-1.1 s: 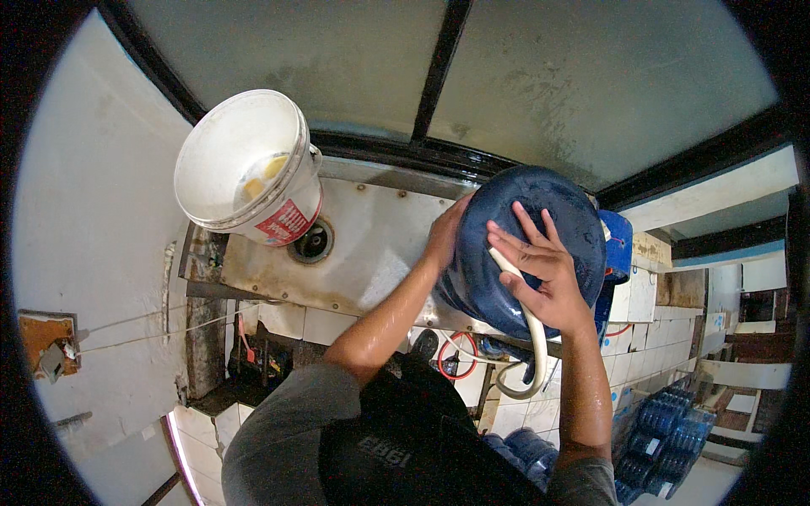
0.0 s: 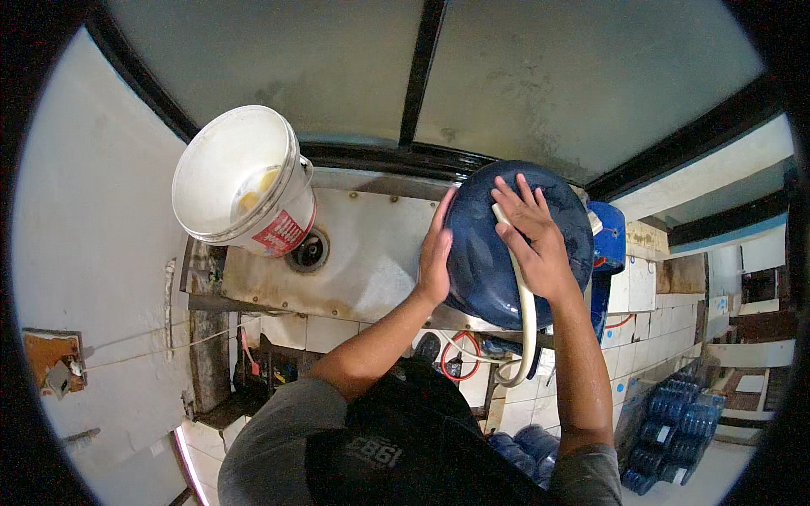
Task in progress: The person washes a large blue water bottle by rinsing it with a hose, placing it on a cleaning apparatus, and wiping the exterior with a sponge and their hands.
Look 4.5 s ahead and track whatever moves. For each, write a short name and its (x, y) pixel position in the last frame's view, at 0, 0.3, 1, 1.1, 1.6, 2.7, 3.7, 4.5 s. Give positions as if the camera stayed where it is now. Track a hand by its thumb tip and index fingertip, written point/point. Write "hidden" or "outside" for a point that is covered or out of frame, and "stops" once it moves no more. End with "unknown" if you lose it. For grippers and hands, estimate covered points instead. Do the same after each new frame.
left hand: (450, 226)/(456, 198) (459, 199)/(477, 205) (483, 192)/(497, 202) (470, 195)/(485, 199) (437, 219)/(455, 227) (447, 218)/(459, 215) (442, 239)/(447, 205) (472, 154)/(509, 171)
right hand: (501, 228)/(494, 195) (496, 249)/(481, 216) (496, 254)/(484, 218) (497, 259)/(484, 225) (496, 267)/(480, 230) (491, 278)/(474, 243) (492, 260)/(478, 222) (491, 243)/(480, 200)

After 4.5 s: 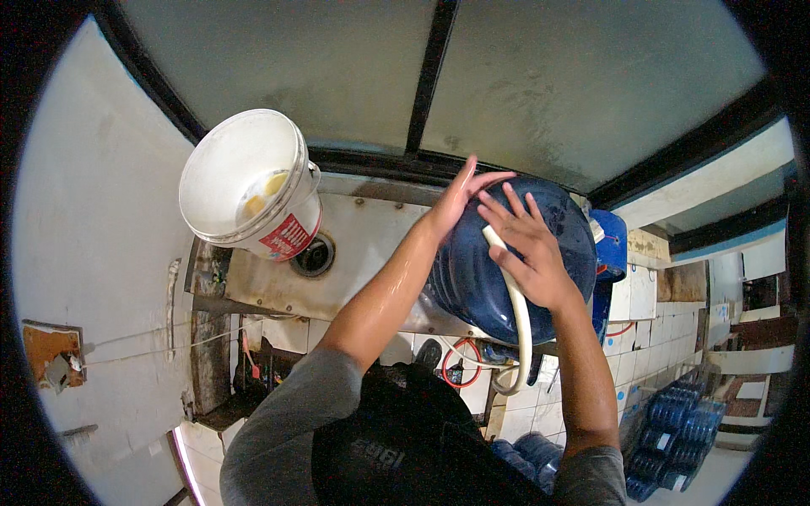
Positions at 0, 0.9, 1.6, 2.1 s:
white hose: (523, 324) (549, 330) (552, 352) (548, 342)
left hand: (476, 160)/(512, 178) (461, 199)/(478, 195) (454, 227)/(461, 199) (476, 172)/(504, 167)
right hand: (495, 249)/(483, 206) (521, 234)/(521, 202) (504, 243)/(499, 209) (503, 250)/(501, 209)

